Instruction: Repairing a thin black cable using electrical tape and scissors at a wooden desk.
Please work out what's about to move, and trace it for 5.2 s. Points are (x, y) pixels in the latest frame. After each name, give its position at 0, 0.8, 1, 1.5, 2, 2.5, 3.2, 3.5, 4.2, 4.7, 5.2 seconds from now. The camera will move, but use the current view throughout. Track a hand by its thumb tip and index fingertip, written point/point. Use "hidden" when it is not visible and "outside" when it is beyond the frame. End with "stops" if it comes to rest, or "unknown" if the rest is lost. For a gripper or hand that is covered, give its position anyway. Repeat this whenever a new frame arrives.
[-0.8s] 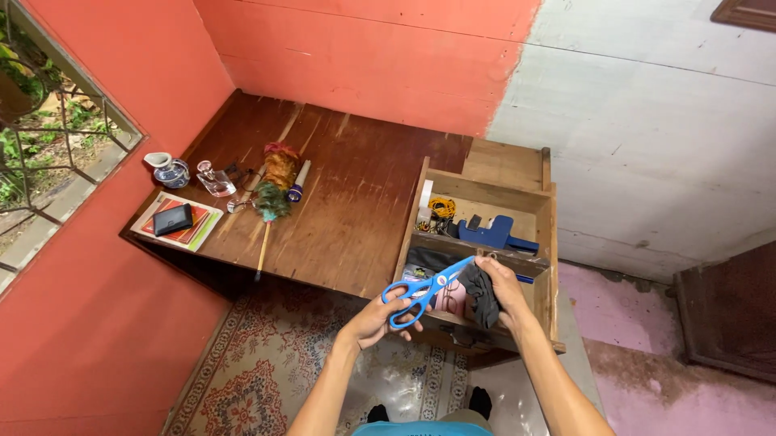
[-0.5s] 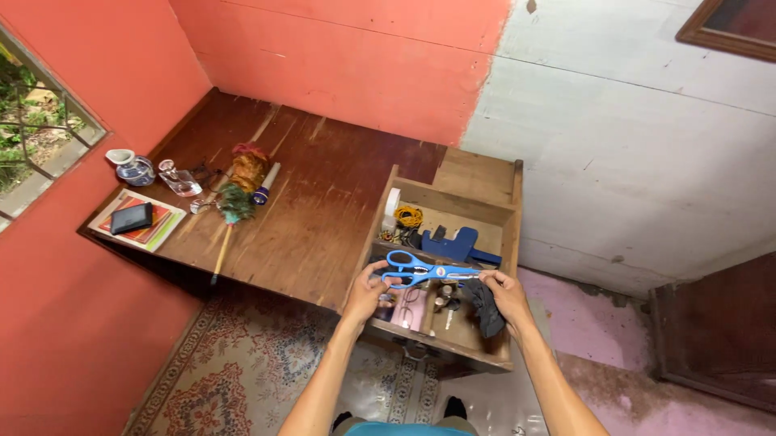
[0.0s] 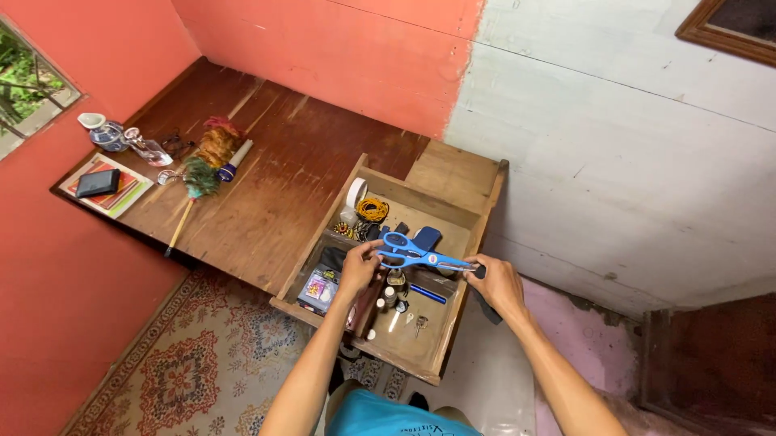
blue-handled scissors: (422, 256) (400, 210) (400, 213) (407, 222) (413, 226) stops
dark grey cloth: (486, 300) hidden hidden hidden hidden hidden (430, 254) (407, 271) (262, 288) (239, 228) (255, 198)
left hand: (381, 256)/(385, 242) (367, 212)/(373, 198) (368, 216)/(373, 200) (370, 214)/(379, 203) (379, 222)/(375, 224) (389, 222)/(388, 215) (381, 241)/(385, 230) (351, 279)/(355, 267) (195, 310)/(203, 298) (178, 248)/(185, 235) (224, 190)/(228, 180)
right hand: (466, 273)/(467, 261) (440, 219)/(440, 219) (441, 221)/(440, 224) (445, 231)/(442, 232) (449, 234)/(445, 233) (450, 234)/(445, 232) (430, 238)/(431, 225) (403, 258)/(408, 251) (260, 296)/(265, 269) (235, 225)/(250, 213) (253, 195)/(266, 188)

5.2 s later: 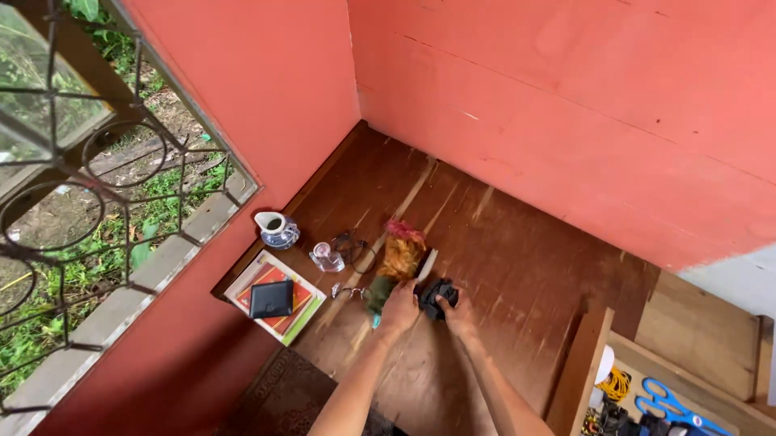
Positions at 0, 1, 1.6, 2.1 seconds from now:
dark grey cloth: (438, 298) (460, 330) (476, 434) outside
pale tube spool with blue thread: (424, 271) (454, 324) outside outside
left hand: (413, 295)/(413, 278) (435, 340)/(438, 322) outside/(439, 423) outside
right hand: (438, 296)/(449, 285) (462, 319)/(471, 310) (467, 427)/(468, 414) outside

